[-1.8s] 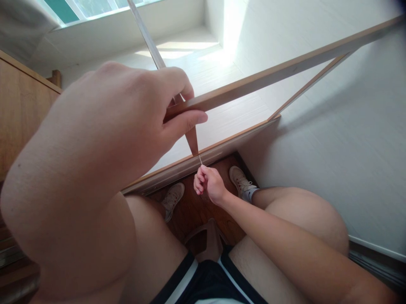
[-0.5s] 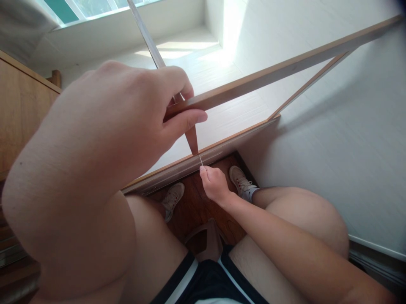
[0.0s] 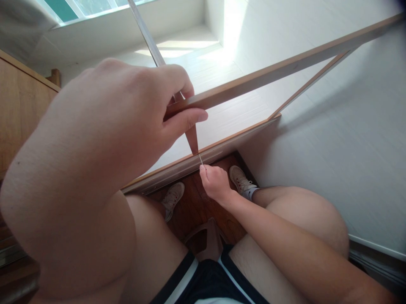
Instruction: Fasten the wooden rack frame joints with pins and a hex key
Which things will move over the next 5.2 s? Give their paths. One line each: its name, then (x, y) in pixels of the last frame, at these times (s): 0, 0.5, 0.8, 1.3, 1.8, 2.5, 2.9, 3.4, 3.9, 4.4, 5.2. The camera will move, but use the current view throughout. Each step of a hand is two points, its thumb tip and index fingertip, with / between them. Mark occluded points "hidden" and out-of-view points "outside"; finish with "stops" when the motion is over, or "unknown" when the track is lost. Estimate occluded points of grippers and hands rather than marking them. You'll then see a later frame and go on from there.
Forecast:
left hand: (203, 117)/(180, 97) (201, 115)/(179, 96) (202, 114)/(182, 95) (200, 115)/(181, 97) (203, 115)/(181, 95) (202, 116)/(179, 93) (201, 116)/(179, 96) (205, 117)/(185, 97) (194, 121)/(180, 104) (205, 116)/(183, 96) (201, 115)/(180, 93)

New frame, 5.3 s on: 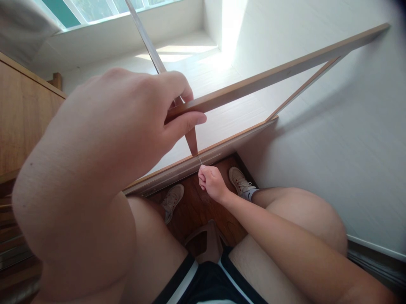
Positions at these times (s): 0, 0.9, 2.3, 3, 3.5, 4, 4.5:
metal hex key: (201, 162) (200, 163) outside outside stops
wooden rack side frame: (190, 107) (189, 109) (180, 103) (178, 106) (181, 106) (181, 106) (181, 112)
left hand: (201, 119)/(181, 98) (198, 116)/(178, 109) (187, 106)/(188, 113) (186, 104)/(189, 111) (185, 106)/(189, 111) (184, 109)/(189, 111) (181, 117)/(188, 111)
right hand: (201, 166)/(204, 181) (200, 166)/(204, 181) outside unknown

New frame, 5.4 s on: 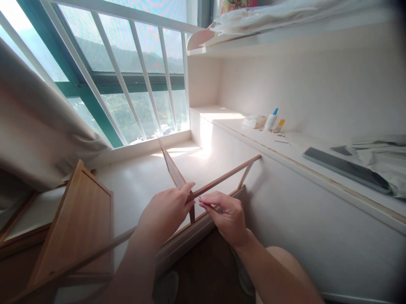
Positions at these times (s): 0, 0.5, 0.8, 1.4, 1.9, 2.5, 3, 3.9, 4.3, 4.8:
left hand: (192, 200)/(194, 187) (191, 199)/(194, 186) (190, 199)/(194, 187) (192, 200)/(195, 184) (192, 200)/(195, 184) (193, 199)/(197, 184) (192, 200)/(196, 183) (191, 200)/(195, 189) (191, 200)/(194, 196) (192, 200)/(195, 192)
right hand: (203, 205)/(199, 205) (199, 206)/(195, 207) (198, 204)/(193, 203) (198, 203)/(194, 202) (198, 203)/(195, 205) (199, 195)/(197, 212) (196, 203)/(199, 203) (198, 199)/(200, 215) (196, 203)/(198, 211) (197, 199)/(200, 213)

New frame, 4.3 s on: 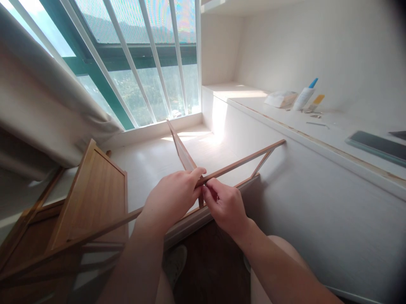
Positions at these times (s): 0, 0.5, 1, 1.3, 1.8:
left hand: (200, 186)/(204, 181) (202, 186)/(205, 178) (199, 186)/(206, 175) stops

